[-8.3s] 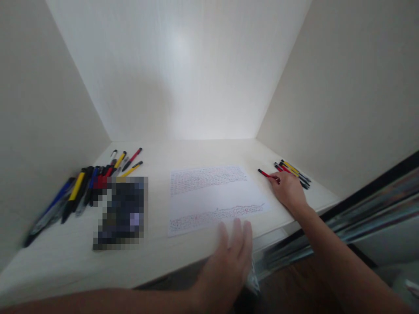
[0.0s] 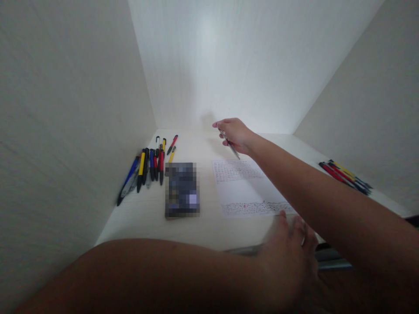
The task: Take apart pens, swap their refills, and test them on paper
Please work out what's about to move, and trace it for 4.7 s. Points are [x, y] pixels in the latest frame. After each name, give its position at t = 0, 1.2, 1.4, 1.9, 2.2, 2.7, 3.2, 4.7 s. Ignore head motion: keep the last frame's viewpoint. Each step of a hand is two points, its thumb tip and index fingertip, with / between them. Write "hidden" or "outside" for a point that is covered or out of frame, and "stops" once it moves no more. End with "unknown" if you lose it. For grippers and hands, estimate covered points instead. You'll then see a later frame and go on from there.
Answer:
left hand: [313, 259]/[314, 241] [324, 256]/[316, 235] [320, 255]/[315, 234] [317, 256]/[315, 236] stops

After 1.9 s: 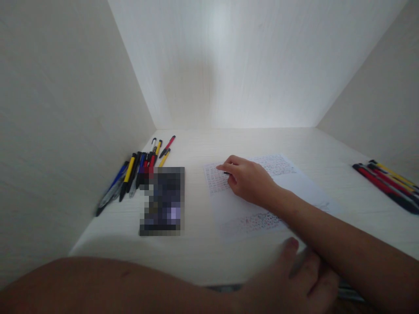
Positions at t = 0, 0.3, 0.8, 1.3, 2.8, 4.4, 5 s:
gray translucent pen: hidden hidden hidden hidden [226, 171] [220, 174] [237, 175]
right hand: [232, 175]/[218, 170] [232, 176]/[218, 171] [234, 174]/[221, 171] [234, 174]/[222, 171] [235, 175]/[228, 177] [235, 175]/[228, 177] [225, 171]/[237, 180]

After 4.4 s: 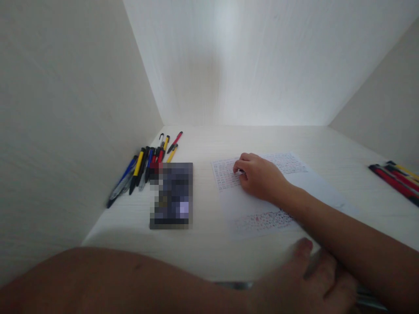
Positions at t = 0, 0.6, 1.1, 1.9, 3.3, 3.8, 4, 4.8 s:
gray translucent pen: [228, 171] [246, 172] [264, 178] [315, 197] [294, 190] [292, 184] [293, 181] [285, 178]
left hand: outside/[354, 282] outside/[355, 281] [349, 249]/[341, 261] [320, 213]/[326, 242] [311, 204]/[316, 236] [304, 199]/[316, 236] [301, 197]/[316, 235] [297, 194]/[313, 227]
right hand: [244, 173]/[236, 174] [234, 168]/[246, 178] unknown

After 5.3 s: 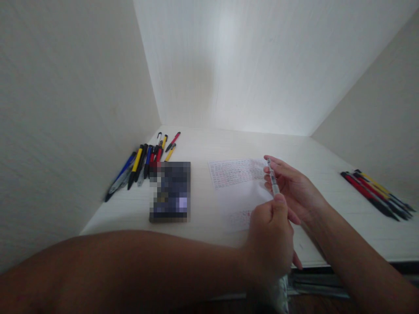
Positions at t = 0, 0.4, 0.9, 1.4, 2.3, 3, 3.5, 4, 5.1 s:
gray translucent pen: [273, 179] [273, 179] [272, 178] [271, 180] [275, 180] [273, 179] [274, 177] [270, 178] [259, 173]
left hand: [284, 191]/[295, 219] [284, 189]/[295, 220] [283, 190]/[294, 220] [283, 193]/[294, 220] [285, 196]/[294, 220] [282, 195]/[294, 220] [279, 194]/[294, 219] [280, 192]/[294, 218] [265, 176]/[266, 176]

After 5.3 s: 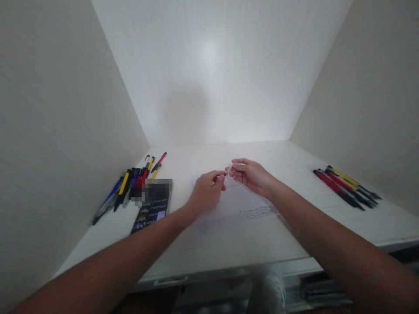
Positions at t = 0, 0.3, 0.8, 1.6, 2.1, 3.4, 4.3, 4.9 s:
gray translucent pen: [231, 169] [244, 167] [248, 167] hidden hidden hidden hidden hidden
pen refill with black end: [222, 174] [217, 177] [216, 179] [223, 176] [224, 176] [234, 180] [229, 184] [232, 180]
left hand: [223, 175]/[228, 182] [213, 177]/[215, 179] [211, 180]/[213, 181] [220, 178]/[224, 180] [222, 180]/[226, 178] [212, 185]/[211, 190] [214, 188]/[220, 188] [223, 193]/[226, 193]
right hand: [232, 165]/[234, 162] [239, 164]/[241, 160] [249, 160]/[248, 154] [243, 157]/[237, 167] [227, 172]/[228, 176] [232, 169]/[235, 174] [229, 170]/[231, 178] [233, 168]/[233, 172]

